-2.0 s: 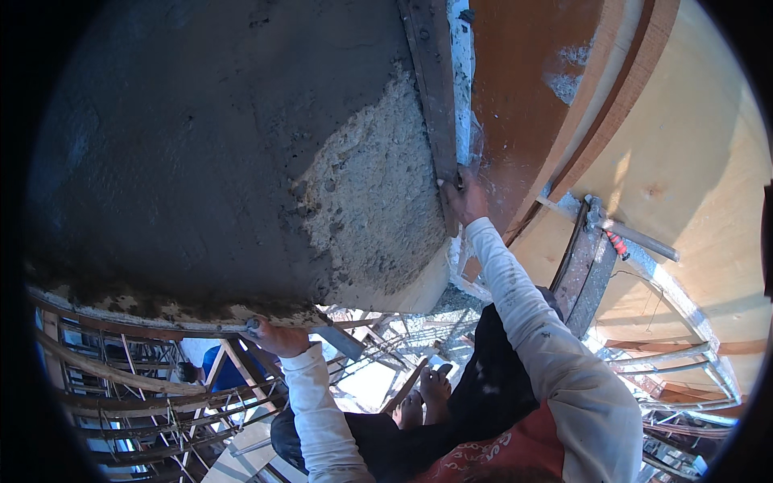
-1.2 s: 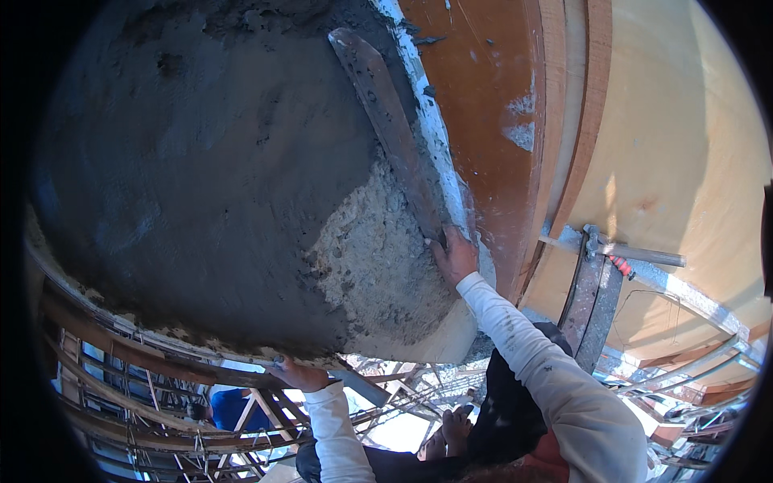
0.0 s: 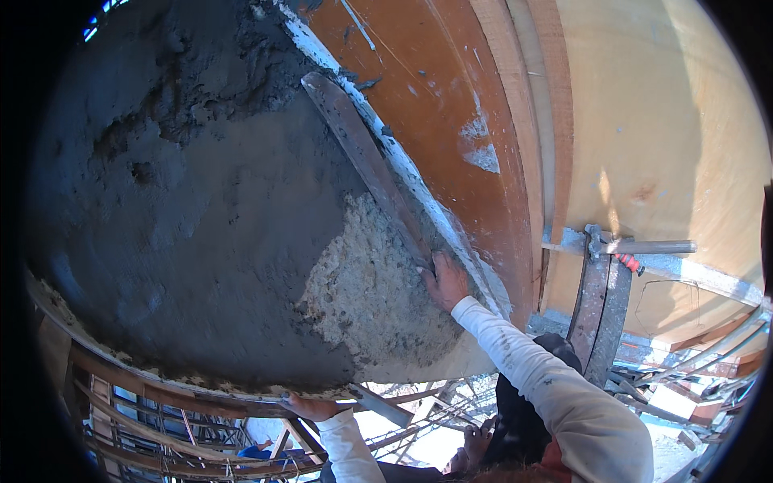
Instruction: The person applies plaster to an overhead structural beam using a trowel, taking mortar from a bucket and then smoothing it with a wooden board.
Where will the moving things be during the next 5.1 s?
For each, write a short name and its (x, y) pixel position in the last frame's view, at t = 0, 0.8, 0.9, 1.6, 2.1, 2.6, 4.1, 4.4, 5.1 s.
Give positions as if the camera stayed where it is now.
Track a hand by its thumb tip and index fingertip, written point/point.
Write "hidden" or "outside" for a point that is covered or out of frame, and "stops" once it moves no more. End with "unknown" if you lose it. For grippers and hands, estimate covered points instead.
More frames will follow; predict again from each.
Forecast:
long wooden screed board: (372, 169) (360, 180) (350, 201) (419, 212) (416, 215) (405, 193) (404, 206) (382, 202) (394, 213)
left hand: (285, 396)/(278, 369) (291, 386)/(284, 365) (289, 388)/(282, 366) (289, 382)/(272, 373) (293, 382)/(268, 383) (285, 385)/(268, 373) (357, 167)/(336, 146) (317, 370)/(269, 364) (225, 366)/(211, 382)
right hand: (421, 269)/(432, 253) (417, 279)/(428, 262) (413, 287)/(423, 271) (434, 285)/(448, 276) (434, 282)/(448, 273) (425, 274)/(437, 259) (434, 308)/(447, 296) (422, 287)/(434, 276) (424, 291)/(436, 280)

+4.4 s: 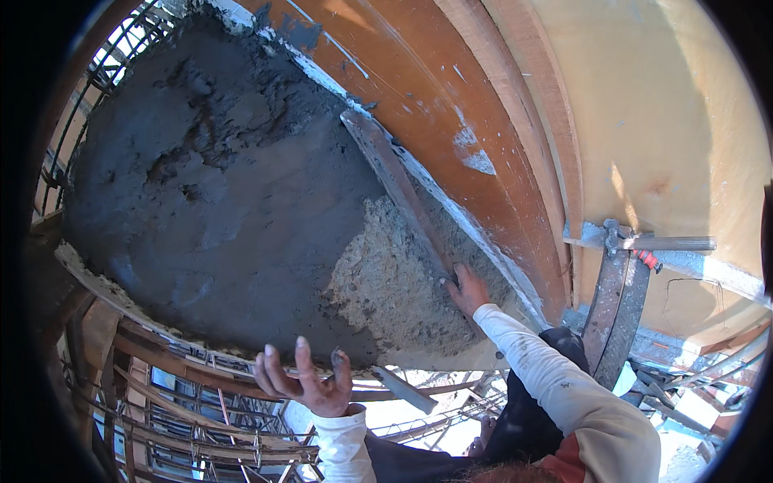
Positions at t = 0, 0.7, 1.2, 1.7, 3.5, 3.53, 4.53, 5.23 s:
long wooden screed board: (405, 203) (417, 212) (420, 211) (429, 217) (322, 282) (326, 304) (285, 288) (346, 331)
left hand: (334, 351)/(292, 342) (259, 348)/(247, 364) (260, 346)/(244, 366) (263, 344)/(246, 361) (257, 365)/(253, 343) (258, 366)/(250, 345) (413, 370)/(392, 365) (417, 375)/(406, 369)
right hand: (443, 281)/(455, 271) (445, 285)/(457, 275) (447, 279)/(458, 266) (454, 286)/(465, 275) (415, 332)/(419, 320) (415, 338)/(418, 327) (381, 343)/(381, 325) (423, 362)/(421, 354)

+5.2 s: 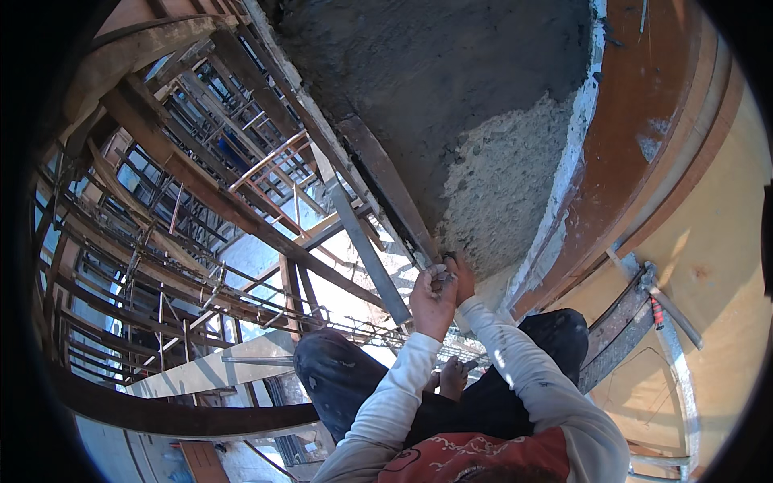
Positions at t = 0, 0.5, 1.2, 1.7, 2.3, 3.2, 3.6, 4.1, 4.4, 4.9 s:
long wooden screed board: (393, 193) (514, 180) (518, 163) (643, 232) (482, 96) (336, 147) (381, 143) (610, 234) (516, 185) (460, 158)
left hand: (453, 278)/(442, 266) (497, 311)/(497, 297) (480, 311)/(468, 285) (489, 322)/(489, 297) (482, 301)/(477, 274) (439, 326)/(431, 304) (420, 351)/(413, 334) (453, 359)/(444, 339) (443, 362)/(437, 336) (454, 369)/(450, 351)
right hand: (438, 270)/(443, 260) (480, 283)/(492, 270) (473, 294)/(489, 276) (494, 303)/(506, 288) (450, 270)/(481, 254) (593, 339)/(600, 334) (651, 283)/(658, 275) (487, 102)/(487, 55) outside outside

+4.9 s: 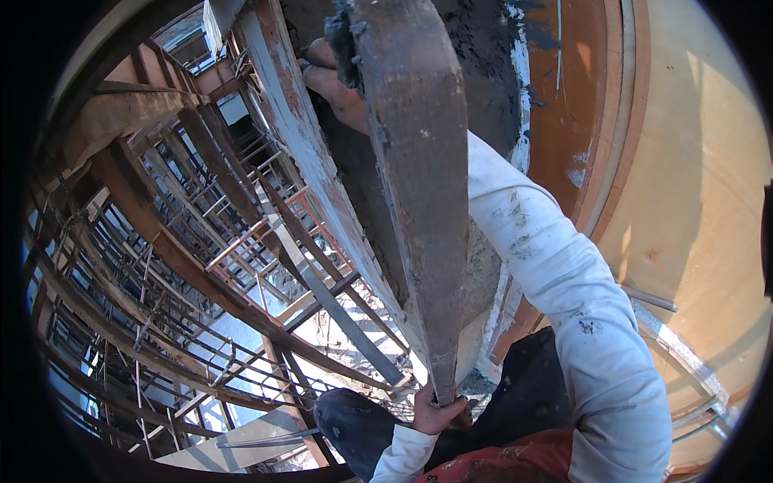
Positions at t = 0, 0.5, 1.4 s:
long wooden screed board: (429, 223) (547, 255) (547, 239)
left hand: (462, 400)/(454, 387) (481, 409)/(477, 392) (484, 405)/(478, 386)
right hand: (324, 88)/(308, 74) (349, 69)/(327, 48) (379, 71)/(321, 45)

